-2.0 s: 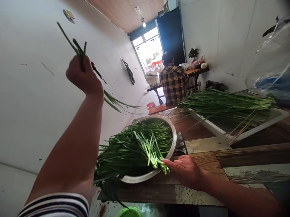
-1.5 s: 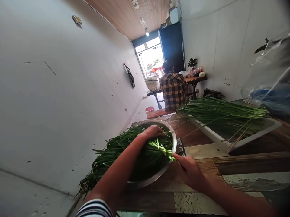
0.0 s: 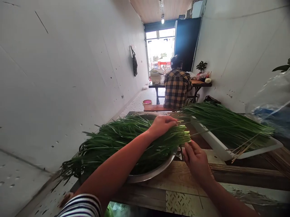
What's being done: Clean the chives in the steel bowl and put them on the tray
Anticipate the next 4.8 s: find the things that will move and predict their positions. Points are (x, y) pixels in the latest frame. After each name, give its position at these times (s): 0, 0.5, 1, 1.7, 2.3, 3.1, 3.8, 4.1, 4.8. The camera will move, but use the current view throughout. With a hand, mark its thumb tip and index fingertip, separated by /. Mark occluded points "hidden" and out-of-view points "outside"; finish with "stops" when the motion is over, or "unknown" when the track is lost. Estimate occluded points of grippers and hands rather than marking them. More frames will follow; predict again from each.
bunch of chives on a bamboo skewer: (169, 140) (170, 141) (170, 142) (168, 141) (160, 143) (161, 142) (163, 146) (162, 143) (164, 152)
left hand: (177, 122)/(178, 123) (178, 123)/(179, 123) (177, 124)/(178, 123) (176, 130)/(179, 128) (172, 129)/(165, 129) (174, 128)/(171, 133) (176, 134)/(173, 137) (173, 124)/(173, 127) (165, 131)/(166, 129)
right hand: (183, 143)/(184, 149) (184, 143)/(184, 148) (183, 143)/(185, 150) (185, 143)/(186, 152) (178, 143)/(172, 144) (180, 144)/(174, 145) (180, 144)/(177, 151) (181, 143)/(179, 150) (184, 166)/(179, 171)

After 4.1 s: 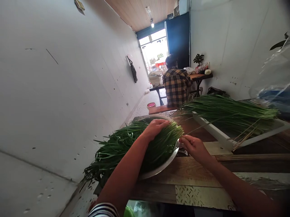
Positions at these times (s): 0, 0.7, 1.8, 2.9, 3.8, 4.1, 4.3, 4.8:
bunch of chives on a bamboo skewer: (164, 141) (167, 149) (170, 141) stops
left hand: (171, 122)/(172, 125) (167, 130)/(168, 128) (173, 123)/(173, 123) (173, 122)/(173, 121) (172, 127)/(175, 127) (167, 129)/(169, 128) (169, 131)/(171, 130) (169, 120)/(171, 120)
right hand: (181, 138)/(181, 145) (186, 159)/(183, 165) (185, 141)/(186, 147) (184, 141)/(187, 149) (184, 141)/(186, 148) (185, 148)/(190, 157) (184, 149)/(189, 157) (184, 143)/(188, 152)

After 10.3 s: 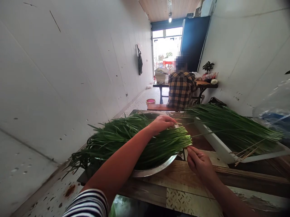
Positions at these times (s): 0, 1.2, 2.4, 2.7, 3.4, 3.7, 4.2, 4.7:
bunch of chives on a bamboo skewer: (169, 143) (170, 142) (171, 142) (171, 143) (170, 143) (171, 143) (169, 143) (165, 152)
right hand: (187, 148)/(188, 157) (187, 148)/(190, 159) (187, 148)/(190, 159) (187, 148)/(190, 159) (187, 148)/(189, 159) (187, 148)/(190, 160) (188, 149)/(190, 161) (188, 167)/(191, 182)

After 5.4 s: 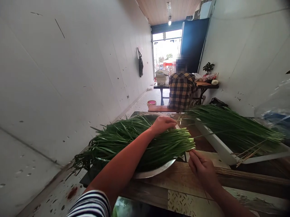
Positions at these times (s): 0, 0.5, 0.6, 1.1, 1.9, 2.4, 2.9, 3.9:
bunch of chives on a bamboo skewer: (171, 145) (172, 144) (172, 144) (173, 144) (173, 145) (172, 143) (173, 146) (157, 106)
left hand: (176, 124)/(177, 124) (178, 125)/(179, 124) (178, 125)/(178, 124) (179, 125)/(179, 124) (179, 125)/(180, 125) (180, 124)/(180, 125) (186, 132)/(175, 138) (167, 119)/(154, 90)

